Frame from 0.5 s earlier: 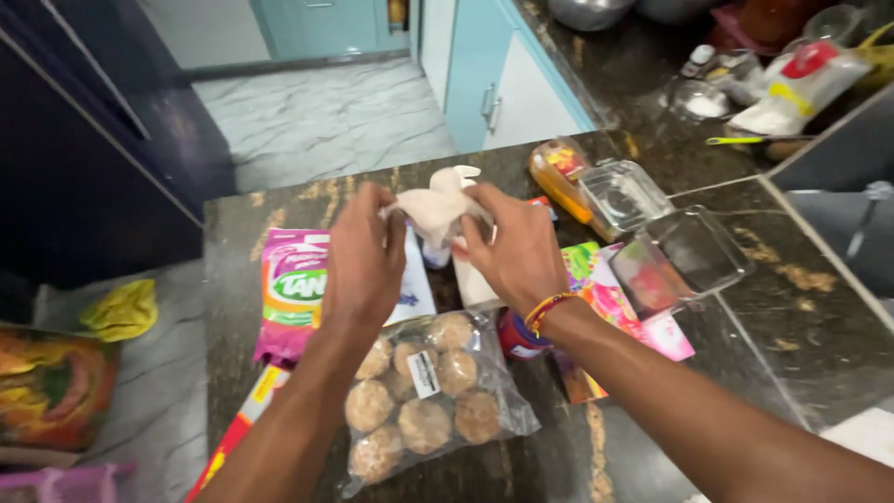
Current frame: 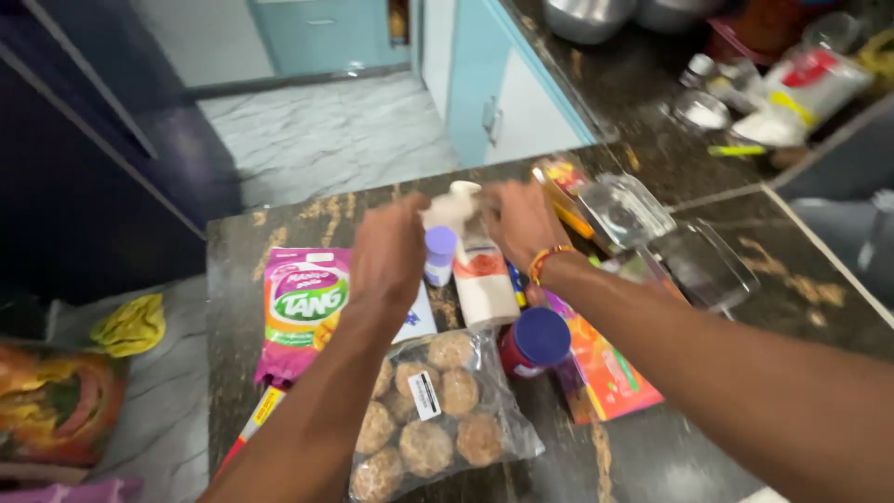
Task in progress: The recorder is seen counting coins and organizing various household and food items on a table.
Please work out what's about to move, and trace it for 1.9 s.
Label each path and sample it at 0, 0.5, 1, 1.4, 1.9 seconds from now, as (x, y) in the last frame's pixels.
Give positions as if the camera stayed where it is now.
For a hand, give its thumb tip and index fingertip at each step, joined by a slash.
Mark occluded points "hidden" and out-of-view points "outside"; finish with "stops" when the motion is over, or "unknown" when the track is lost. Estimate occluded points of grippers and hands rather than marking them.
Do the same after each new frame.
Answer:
white wiping cloth: (451, 211) (474, 251) (450, 218) (469, 266) (469, 199)
left hand: (418, 217)/(421, 199) (414, 259)/(423, 238) (452, 270)/(445, 237) (445, 267)/(435, 237) (467, 269)/(433, 185)
right hand: (482, 204)/(473, 182) (492, 267)/(485, 248) (476, 214)/(468, 199) (491, 286)/(485, 266) (493, 192)/(490, 174)

